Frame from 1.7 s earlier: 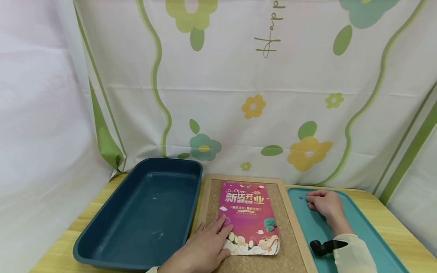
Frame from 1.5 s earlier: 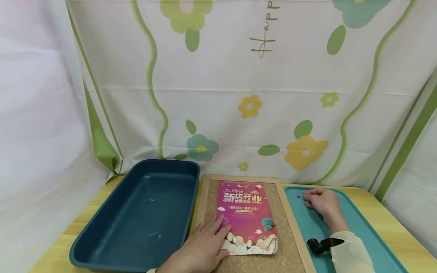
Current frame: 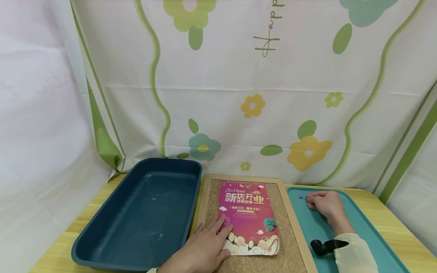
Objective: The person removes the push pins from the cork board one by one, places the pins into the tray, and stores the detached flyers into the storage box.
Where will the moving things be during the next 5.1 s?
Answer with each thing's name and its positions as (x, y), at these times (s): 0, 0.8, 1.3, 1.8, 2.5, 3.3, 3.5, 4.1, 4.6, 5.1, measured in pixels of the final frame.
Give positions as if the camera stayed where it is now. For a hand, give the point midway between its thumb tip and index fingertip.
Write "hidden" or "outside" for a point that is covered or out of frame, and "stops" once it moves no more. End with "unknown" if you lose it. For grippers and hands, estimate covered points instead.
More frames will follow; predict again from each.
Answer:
right hand: (311, 199) (311, 198) (310, 196) (306, 191) (295, 186) (284, 182) (281, 182) (269, 181) (256, 174) (250, 181)

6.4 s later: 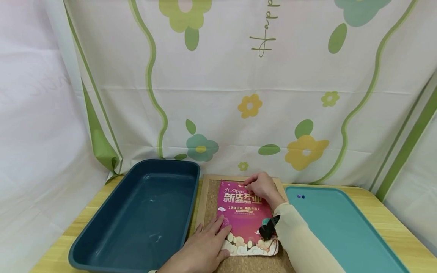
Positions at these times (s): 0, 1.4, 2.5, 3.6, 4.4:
right hand: (246, 188) (246, 190) (255, 181) (276, 183) (298, 184)

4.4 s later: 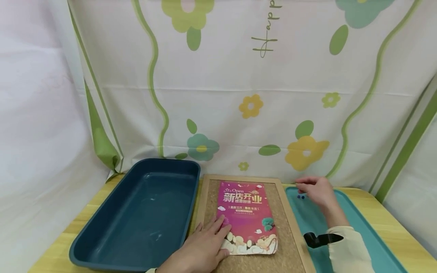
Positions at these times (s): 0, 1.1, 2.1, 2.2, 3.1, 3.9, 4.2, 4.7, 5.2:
right hand: (298, 185) (311, 197) (311, 199) (312, 199) (310, 192) (294, 187) (287, 186) (273, 184) (265, 183)

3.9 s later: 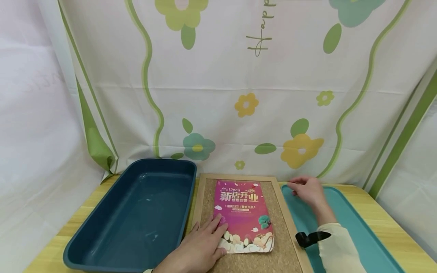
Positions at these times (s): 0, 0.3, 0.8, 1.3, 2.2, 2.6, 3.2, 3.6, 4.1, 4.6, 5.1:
right hand: (290, 185) (283, 184) (269, 183) (262, 181) (254, 185) stops

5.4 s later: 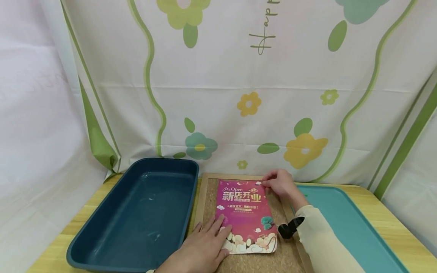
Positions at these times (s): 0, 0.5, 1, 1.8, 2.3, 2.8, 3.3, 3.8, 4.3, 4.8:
red push pin: (262, 182) (271, 181) (280, 183) (287, 186) (293, 187) (299, 191) (301, 194) stops
right hand: (264, 184) (273, 183) (282, 185) (289, 188) (295, 189) (301, 192) (303, 196) stops

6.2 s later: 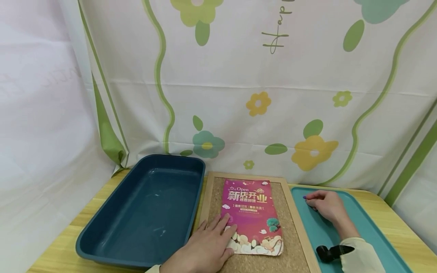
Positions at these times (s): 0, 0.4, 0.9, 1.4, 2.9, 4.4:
pink flyer: (251, 215) (251, 215) (251, 215) (251, 215) (253, 213) (245, 191)
right hand: (309, 201) (308, 200) (309, 197) (300, 189) (272, 186) (268, 170)

